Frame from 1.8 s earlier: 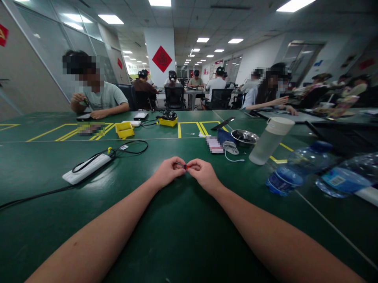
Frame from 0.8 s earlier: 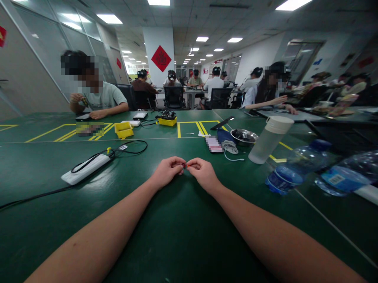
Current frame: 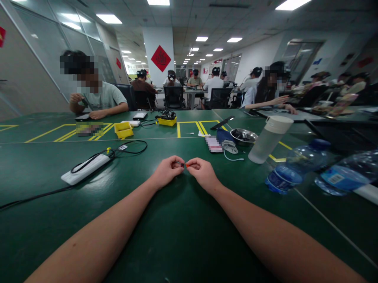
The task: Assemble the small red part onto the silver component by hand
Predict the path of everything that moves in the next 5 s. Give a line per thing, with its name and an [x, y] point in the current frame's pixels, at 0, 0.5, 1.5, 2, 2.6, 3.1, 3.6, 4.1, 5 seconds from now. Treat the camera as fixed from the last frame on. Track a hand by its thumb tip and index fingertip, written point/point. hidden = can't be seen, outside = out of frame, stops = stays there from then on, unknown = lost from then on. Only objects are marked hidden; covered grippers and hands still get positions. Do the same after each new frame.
left hand: [184, 170]/[185, 164] [184, 168]/[187, 163] [186, 169]/[183, 166] [186, 168]/[181, 167] [184, 166]/[185, 162] [186, 166]/[187, 163] [181, 162]/[184, 161] [185, 173]/[186, 173] [90, 189]/[87, 195]

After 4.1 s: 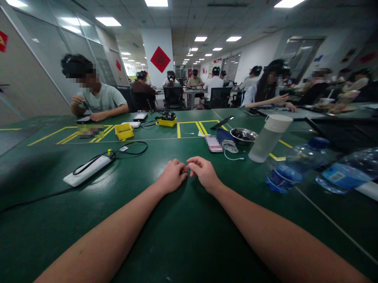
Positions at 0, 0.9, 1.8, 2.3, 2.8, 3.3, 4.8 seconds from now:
left hand: [186, 173]/[186, 174] [92, 191]/[89, 196] [191, 175]/[190, 175] [180, 173]/[178, 172] [179, 171]/[185, 166] [183, 171]/[189, 165] [186, 169]/[188, 163]
right hand: [190, 165]/[188, 163] [188, 167]/[186, 168] [190, 164]/[188, 165] [191, 169]/[192, 164] [186, 173]/[188, 174] [190, 166]/[187, 165] [187, 167]/[186, 166]

